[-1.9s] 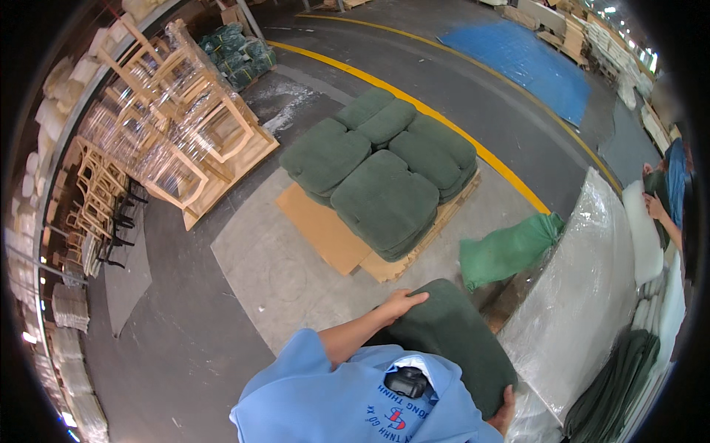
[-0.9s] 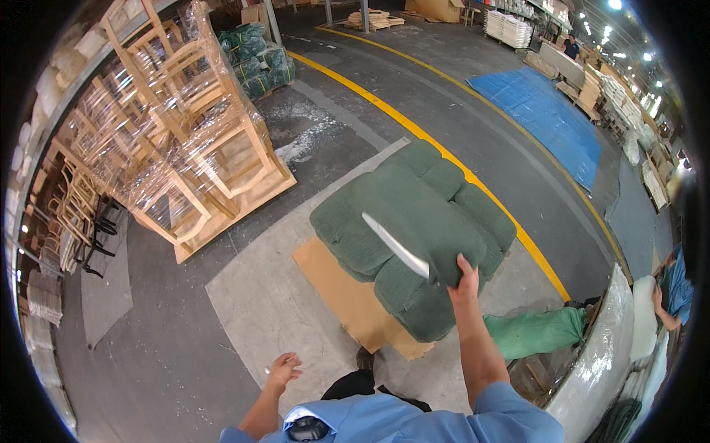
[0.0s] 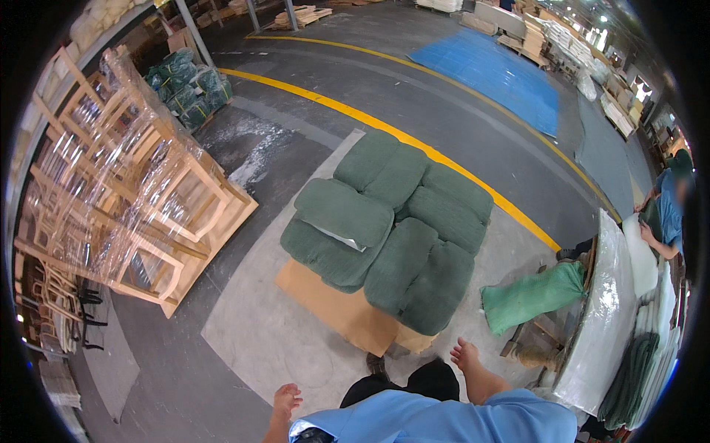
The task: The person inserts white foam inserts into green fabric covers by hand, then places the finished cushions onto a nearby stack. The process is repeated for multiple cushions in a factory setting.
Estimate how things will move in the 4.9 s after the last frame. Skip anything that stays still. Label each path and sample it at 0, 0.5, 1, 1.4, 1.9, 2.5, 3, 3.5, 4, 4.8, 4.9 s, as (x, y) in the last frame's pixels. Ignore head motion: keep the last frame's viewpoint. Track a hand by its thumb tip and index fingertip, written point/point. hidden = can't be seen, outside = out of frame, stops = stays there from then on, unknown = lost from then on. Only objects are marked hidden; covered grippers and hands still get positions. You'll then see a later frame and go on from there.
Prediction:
stuffed green cushion: (344, 213) (357, 206) (345, 211) (360, 208) stops
white foam insert: hidden hidden hidden hidden hidden hidden hidden hidden hidden (608, 380) (583, 379)
left hand: (297, 382)/(297, 381) (350, 403)/(352, 408) (348, 396)/(348, 400) (337, 368)/(337, 370) (350, 281)/(346, 277) (517, 408)/(512, 406) (568, 374)/(564, 372) (584, 368)/(578, 369) (586, 376)/(582, 375) (605, 340)/(598, 336) (590, 337)/(580, 339)
right hand: (456, 337)/(457, 340) (385, 229)/(395, 230) (366, 217)/(376, 219) (403, 254)/(404, 256) (512, 394)/(505, 397) outside unknown

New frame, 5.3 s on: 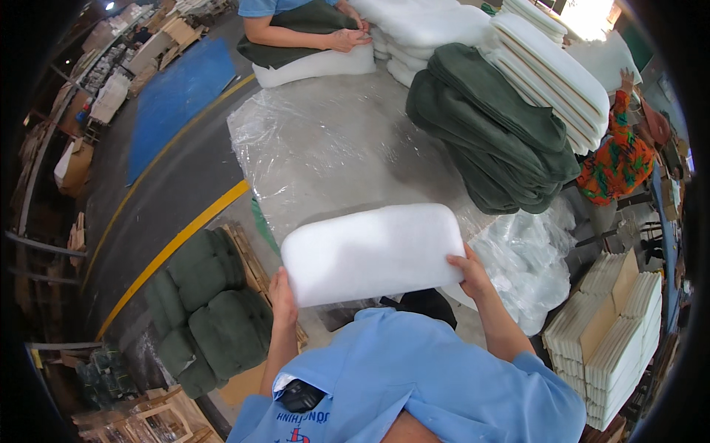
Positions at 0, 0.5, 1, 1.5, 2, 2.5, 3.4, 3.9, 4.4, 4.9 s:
green fabric cover: (497, 97) (497, 97) (497, 97) (497, 97) (497, 97) (497, 97) (497, 97) (497, 97) (490, 96) (440, 68)
left hand: (279, 266)/(290, 264) (355, 255)/(348, 232) (371, 270)/(369, 243) (285, 243)/(283, 242) (284, 265)/(301, 268) (281, 238)/(298, 241) (388, 246)/(374, 214) (388, 251)/(382, 216) (387, 269)/(380, 230) (382, 265)/(370, 231)
right hand: (448, 258)/(446, 241) (387, 258)/(388, 225) (377, 268)/(377, 240) (450, 219)/(460, 212) (459, 243)/(441, 251) (439, 206)/(437, 215) (461, 207)/(451, 216) (449, 155)/(445, 139) (441, 77)/(447, 79) (436, 90)/(433, 81)

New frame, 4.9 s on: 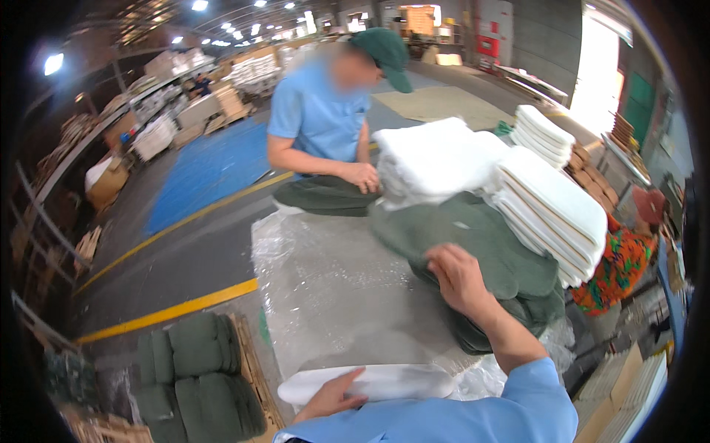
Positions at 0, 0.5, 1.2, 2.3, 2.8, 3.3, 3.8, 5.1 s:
white foam insert: (368, 383) (382, 409) stops
green fabric cover: (444, 235) (341, 331) (362, 326) (432, 377) (376, 351) (361, 354) (350, 360) (354, 361)
left hand: (364, 396)/(360, 367) (297, 337)/(303, 334) (324, 355)/(335, 354) (344, 376)/(355, 376) (305, 366)/(315, 363) (310, 386)/(320, 375) (305, 382)/(312, 380) (305, 384)/(302, 385)
right hand: (433, 264)/(430, 256) (380, 328)/(382, 317) (401, 308)/(403, 306) (424, 330)/(419, 338) (329, 385)/(339, 386) (292, 361)/(296, 363) (290, 370)/(293, 372) (424, 362)/(427, 358)

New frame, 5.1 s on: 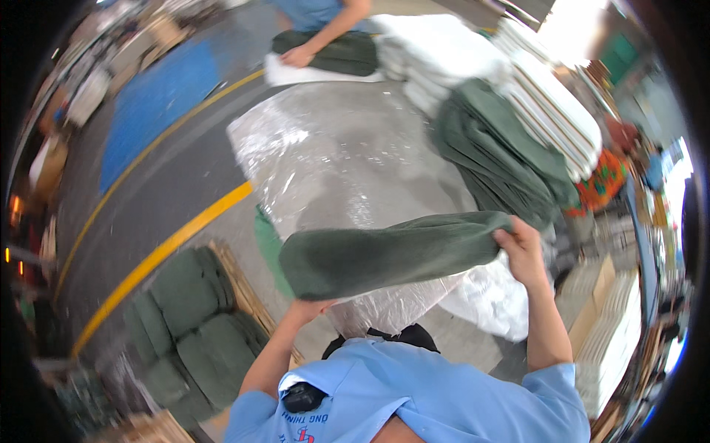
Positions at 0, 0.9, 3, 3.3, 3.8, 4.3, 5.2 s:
green fabric cover: (390, 255) (406, 327) (387, 333) (381, 326) (381, 321) (379, 318) (387, 311)
left hand: (337, 299)/(332, 301) (351, 251)/(378, 251) (421, 338)/(422, 335) (424, 336)/(426, 335) (424, 331)/(427, 327) (422, 329)/(424, 327) (432, 335)/(427, 319)
right hand: (494, 233)/(493, 229) (442, 350)/(444, 343) (413, 351)/(422, 338) (400, 341)/(408, 334) (400, 336)/(408, 331) (405, 332)/(415, 324) (410, 332)/(401, 326)

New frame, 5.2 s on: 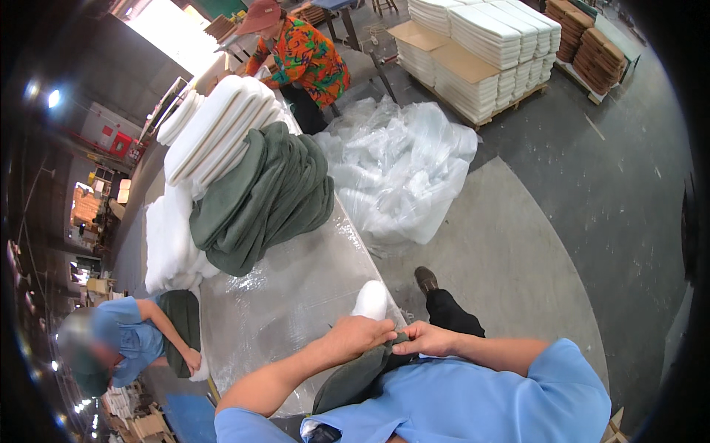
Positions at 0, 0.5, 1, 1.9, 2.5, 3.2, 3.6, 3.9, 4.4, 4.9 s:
white foam insert: (371, 302) (371, 302) (372, 297) (367, 276) hidden hidden hidden hidden hidden hidden
green fabric cover: (357, 377) (349, 371) (348, 369) (348, 330) (370, 329) (386, 330) (390, 331) (394, 332) (404, 332) (422, 339)
left hand: (395, 336)/(380, 335) (387, 335)/(373, 333) (385, 340)/(370, 331) (379, 292)/(375, 300) (384, 288)/(383, 301) (411, 286)/(398, 303) (412, 282)/(402, 294) (414, 283)/(409, 296) (430, 280)/(424, 284) (433, 282)/(429, 290)
right hand: (393, 349)/(388, 353) (388, 344)/(389, 353) (390, 341)/(396, 336) (380, 295)/(380, 296) (383, 296)/(386, 306) (411, 289)/(407, 300) (410, 278)/(395, 290) (407, 276)/(395, 288) (410, 281)/(399, 293) (426, 293)/(416, 303)

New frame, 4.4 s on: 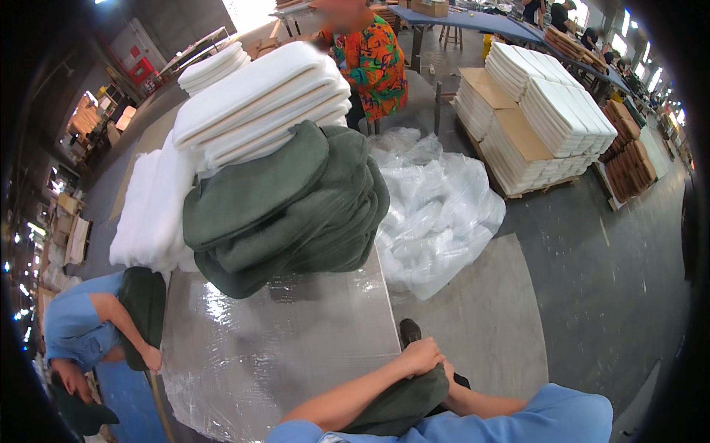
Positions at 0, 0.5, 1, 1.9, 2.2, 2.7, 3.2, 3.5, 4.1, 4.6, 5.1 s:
white foam insert: hidden hidden hidden hidden (412, 368) (413, 364) (365, 436) (356, 429) (287, 356) (333, 342) (391, 381)
green fabric cover: (402, 402) (417, 411) (410, 413) (420, 417) (393, 416) (398, 411) (372, 439) (354, 427) (377, 375) (359, 372) (378, 432)
left hand: (444, 359)/(434, 359) (443, 359)/(434, 364) (431, 358)/(424, 364) (435, 357)/(426, 364) (406, 371)/(402, 369) (387, 369)/(379, 371) outside outside/(363, 436) (336, 404)/(341, 391) (310, 342)/(320, 337) (355, 396)/(354, 400)
right hand: (420, 353)/(405, 361) (430, 366)/(417, 373) (421, 362)/(409, 370) (419, 357)/(409, 365) (415, 352)/(410, 359) (422, 347)/(412, 357) (448, 424)/(416, 413) (408, 417)/(387, 407) (437, 393)/(430, 374) outside/(373, 414) (430, 427)/(421, 424)

